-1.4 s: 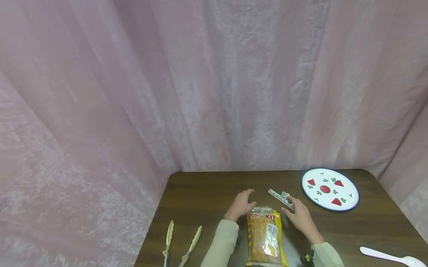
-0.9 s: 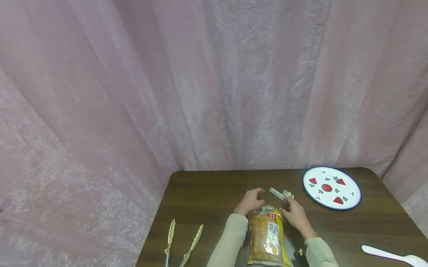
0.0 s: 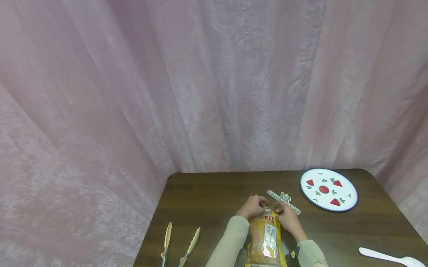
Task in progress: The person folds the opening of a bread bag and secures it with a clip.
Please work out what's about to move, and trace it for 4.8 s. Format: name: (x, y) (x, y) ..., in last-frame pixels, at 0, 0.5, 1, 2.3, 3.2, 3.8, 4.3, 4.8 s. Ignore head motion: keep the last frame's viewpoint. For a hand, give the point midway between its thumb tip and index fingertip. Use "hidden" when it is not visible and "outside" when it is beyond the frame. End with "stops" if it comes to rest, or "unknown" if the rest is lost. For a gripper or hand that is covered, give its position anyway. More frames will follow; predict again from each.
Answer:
right hand: (274, 210) (275, 212) (273, 212) (269, 215) (270, 219) (273, 217) (274, 216) (270, 217)

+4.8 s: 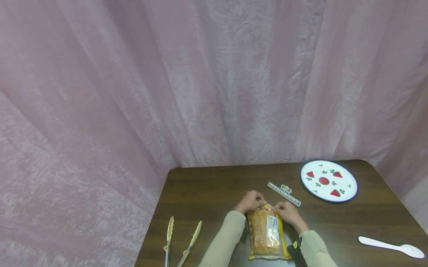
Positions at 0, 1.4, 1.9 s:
right hand: (270, 210) (277, 202) (284, 189)

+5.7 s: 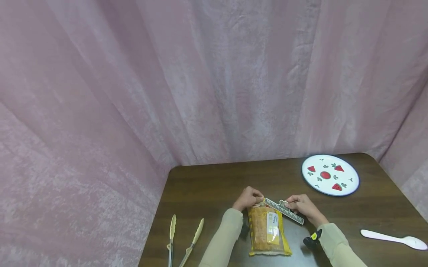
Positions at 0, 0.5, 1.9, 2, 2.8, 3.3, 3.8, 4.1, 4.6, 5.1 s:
long white bag clip: (284, 210) (283, 212) (285, 212) (284, 211) (285, 210) (284, 210) (284, 209) (283, 207) (277, 205) (275, 203)
left hand: (261, 198) (261, 199) (253, 193) stops
right hand: (283, 205) (282, 206) (282, 209) (282, 208) (282, 206) (281, 207) (283, 205) (283, 203) (278, 200) (275, 199)

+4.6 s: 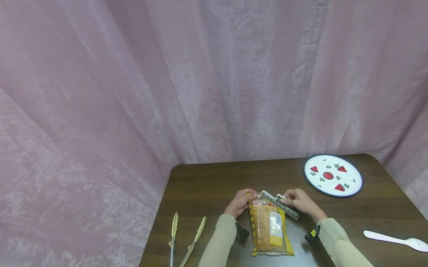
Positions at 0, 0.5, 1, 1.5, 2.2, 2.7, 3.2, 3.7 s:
left hand: (255, 194) (255, 193) (255, 193) (253, 192) (253, 200) (252, 202) stops

